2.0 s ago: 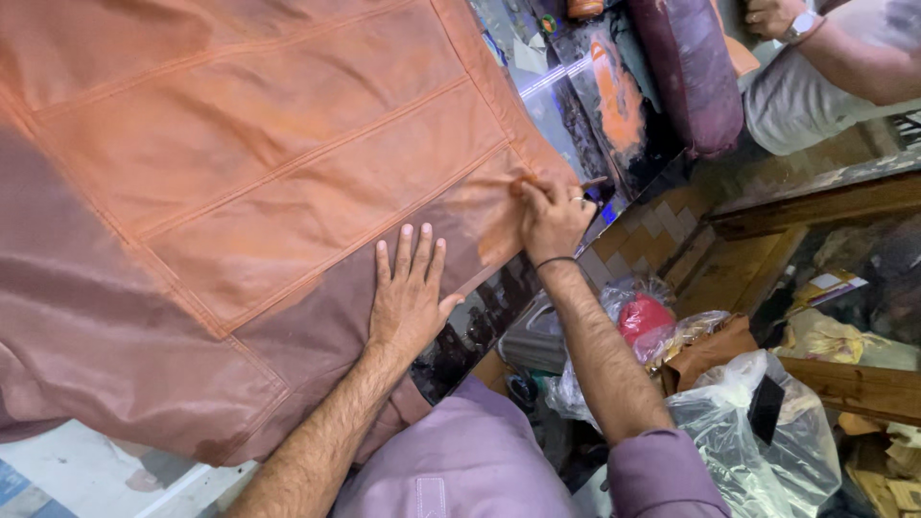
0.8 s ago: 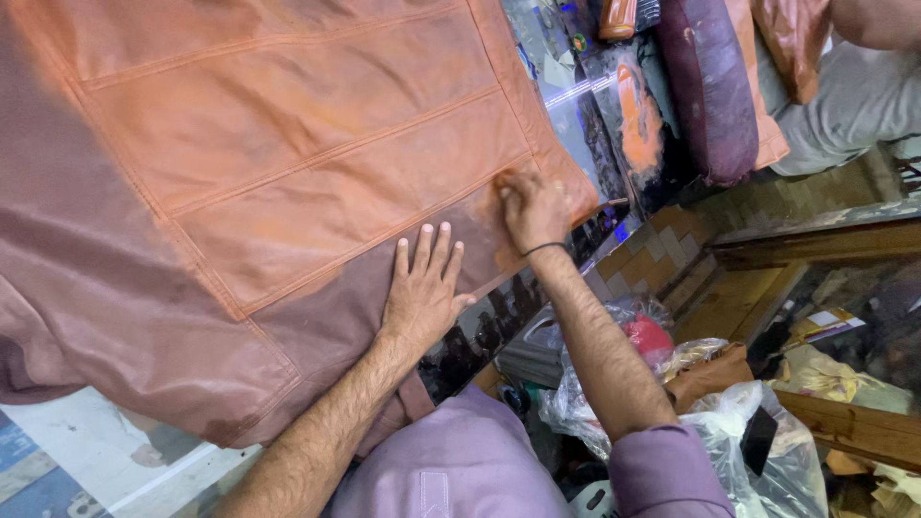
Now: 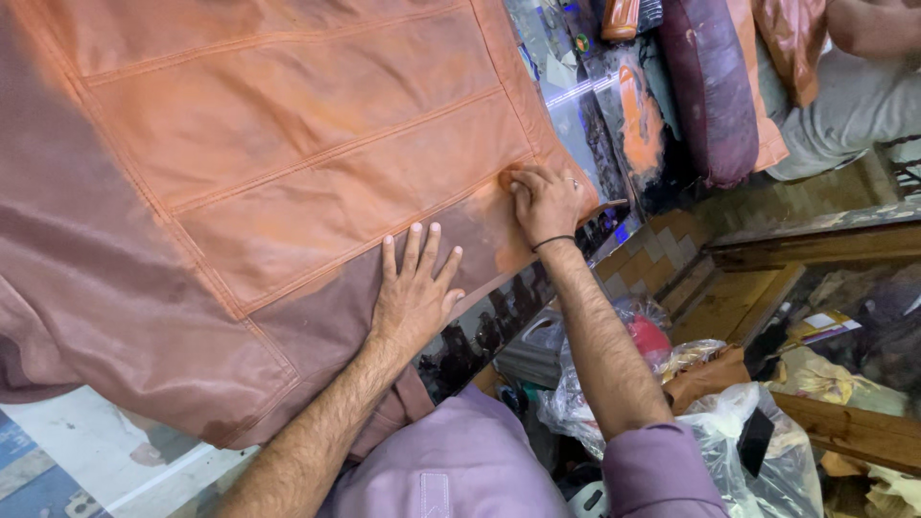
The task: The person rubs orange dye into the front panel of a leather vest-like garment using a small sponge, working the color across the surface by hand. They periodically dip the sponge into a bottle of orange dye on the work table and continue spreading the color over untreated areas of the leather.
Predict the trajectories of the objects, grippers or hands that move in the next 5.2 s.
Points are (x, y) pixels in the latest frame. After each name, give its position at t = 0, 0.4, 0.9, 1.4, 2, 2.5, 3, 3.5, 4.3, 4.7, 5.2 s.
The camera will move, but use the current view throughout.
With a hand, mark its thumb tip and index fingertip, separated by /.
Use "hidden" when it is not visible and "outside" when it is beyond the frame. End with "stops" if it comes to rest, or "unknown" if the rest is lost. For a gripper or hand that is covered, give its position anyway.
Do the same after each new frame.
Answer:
small orange sponge: (511, 178) (485, 193) (489, 190) (472, 196) (458, 203) (475, 197) (506, 175) (514, 161) (481, 210) (608, 149) (586, 137)
left hand: (462, 296)/(457, 249) (423, 322)/(415, 273) (421, 325)/(411, 278) (421, 324)/(411, 277) (421, 323)/(411, 277) (419, 325)/(407, 280) (412, 326)/(402, 280) (402, 326)/(392, 282) (370, 324)/(360, 278) (352, 328)/(321, 293) (323, 333)/(299, 307)
right hand: (503, 189)/(499, 182) (489, 208)/(480, 197) (492, 198)/(491, 186) (478, 207)/(473, 198) (461, 217)/(458, 207) (478, 209)/(472, 196) (510, 169)/(504, 160) (509, 176)/(493, 162) (467, 244)/(460, 227) (599, 174)/(609, 158) (591, 115)/(593, 104)

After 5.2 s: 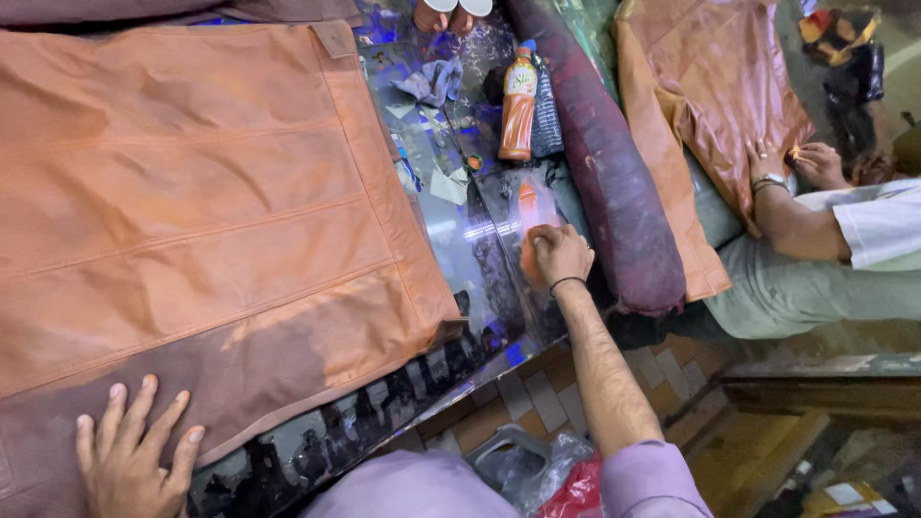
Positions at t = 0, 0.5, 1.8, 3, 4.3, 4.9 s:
small orange sponge: (534, 253) (538, 256) (375, 317) (311, 344) (347, 393) (335, 393)
left hand: (200, 429)/(182, 396) (199, 424)/(184, 390) (293, 411)/(278, 351) (324, 419)/(286, 335) (314, 438)/(282, 345) (315, 440)/(283, 346)
right hand: (538, 234)/(541, 223) (539, 236)/(539, 226) (381, 345)/(375, 330) (358, 355)/(337, 344) (377, 404)/(365, 398) (365, 403)/(354, 397)

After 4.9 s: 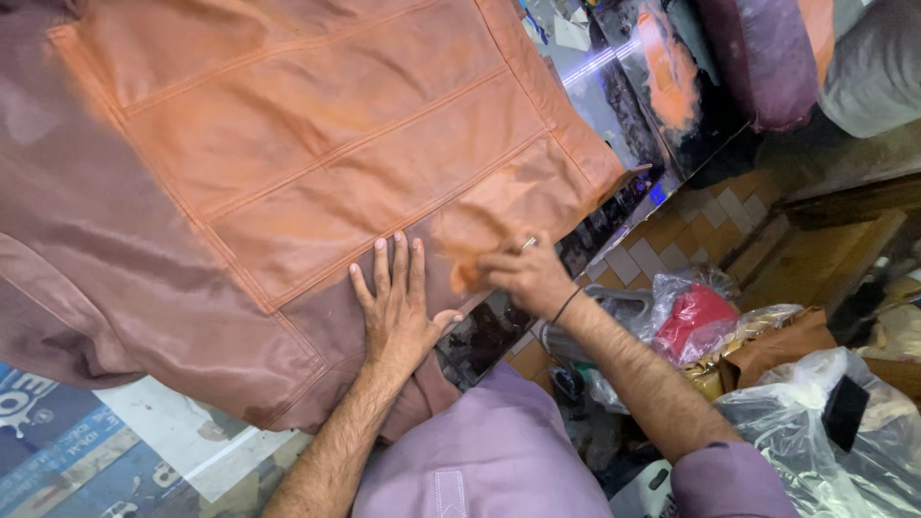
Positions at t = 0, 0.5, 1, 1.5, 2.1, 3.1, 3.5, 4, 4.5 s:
small orange sponge: (468, 275) (468, 278) (506, 254) (518, 244) (510, 239) (592, 197) (527, 228) (460, 262) (502, 180)
right hand: (498, 278)/(486, 275) (515, 278)/(503, 273) (517, 276)/(500, 261) (536, 265)/(523, 252) (536, 259)/(518, 249) (585, 232)/(569, 215) (531, 252)/(521, 240) (490, 261)/(476, 252) (490, 209)/(484, 195)

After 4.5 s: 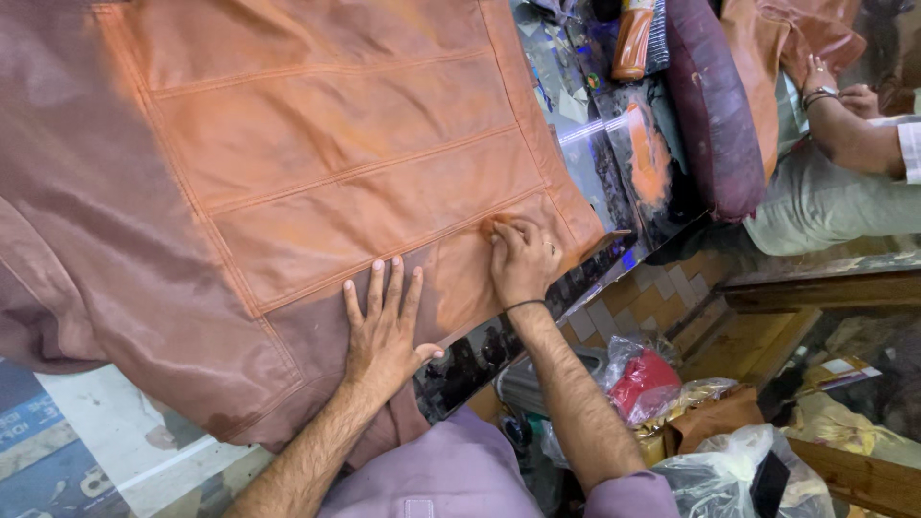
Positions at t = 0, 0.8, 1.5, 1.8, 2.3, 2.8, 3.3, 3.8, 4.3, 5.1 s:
small orange sponge: (494, 227) (521, 210) (550, 204) (545, 231) (519, 209) (436, 243) (407, 309) (398, 247) (391, 261) (401, 273)
left hand: (445, 355)/(415, 269) (441, 357)/(412, 268) (432, 355)/(403, 268) (433, 356)/(403, 270) (423, 354)/(391, 267) (409, 357)/(372, 265) (393, 363)/(355, 270) (384, 363)/(346, 270) (395, 360)/(361, 267) (407, 360)/(372, 264)
right hand: (478, 251)/(475, 237) (519, 226)/(507, 214) (544, 226)/(539, 221) (549, 259)/(538, 249) (519, 224)/(511, 215) (455, 251)/(447, 237) (433, 314)/(410, 307) (415, 268)/(394, 256) (421, 269)/(404, 266) (429, 285)/(409, 272)

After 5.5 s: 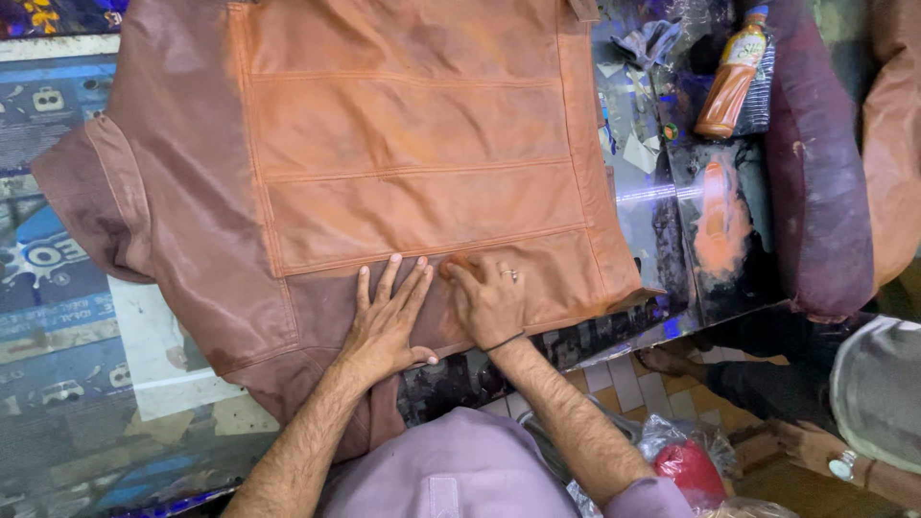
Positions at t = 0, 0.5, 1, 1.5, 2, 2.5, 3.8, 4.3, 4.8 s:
small orange sponge: (455, 268) (548, 297) (554, 239) (542, 239) (572, 216) (675, 242) (684, 237) (712, 229) (615, 348)
left hand: (435, 367)/(426, 269) (431, 367)/(426, 267) (420, 363)/(413, 262) (413, 362)/(407, 261) (418, 346)/(399, 260) (398, 324)/(379, 271) (339, 306)/(315, 290) (317, 304)/(302, 285) (284, 285)/(276, 255)
right hand: (469, 282)/(462, 262) (548, 307)/(542, 292) (543, 245)/(544, 234) (543, 253)/(531, 240) (570, 238)/(561, 226) (675, 251)/(687, 234) (690, 222)/(693, 211) (714, 223)/(725, 208) (649, 349)/(611, 320)

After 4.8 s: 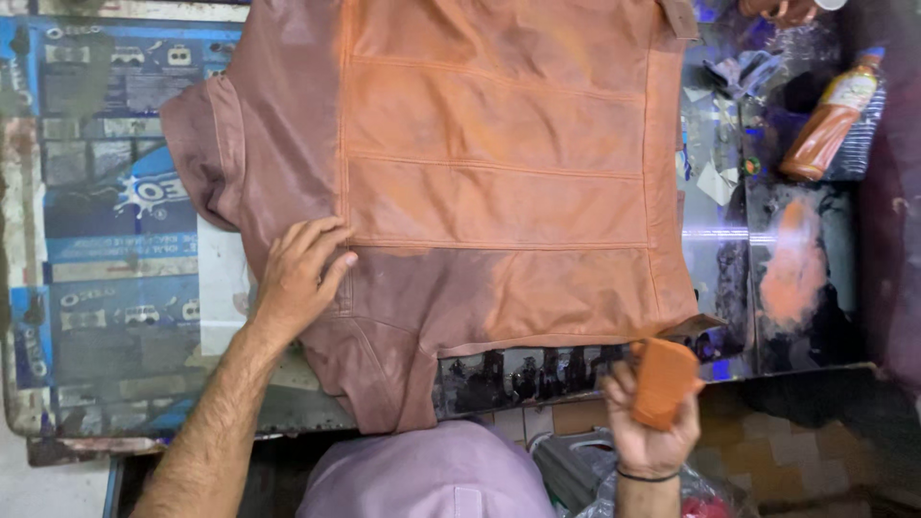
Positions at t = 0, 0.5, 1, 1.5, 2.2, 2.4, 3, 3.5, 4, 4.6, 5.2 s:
small orange sponge: (663, 381) (570, 283) (499, 302) (526, 303) (588, 325) (548, 312) (508, 299) (553, 290) (575, 287) (554, 293) (615, 288)
left hand: (348, 259)/(345, 230) (404, 283)/(404, 226) (406, 313)/(402, 247) (408, 323)/(405, 256) (461, 370)/(467, 318) (447, 357)/(450, 306) (405, 326)/(410, 263) (406, 327)/(409, 261) (408, 326)/(411, 259) stops
right hand: (701, 389)/(663, 351) (557, 299)/(570, 284) (508, 313)/(511, 300) (521, 314)/(520, 300) (577, 349)/(592, 330) (552, 327)/(565, 312) (525, 310)/(525, 295) (556, 300)/(559, 288) (561, 297)/(566, 285) (572, 304)/(577, 291) (604, 295)/(610, 282)

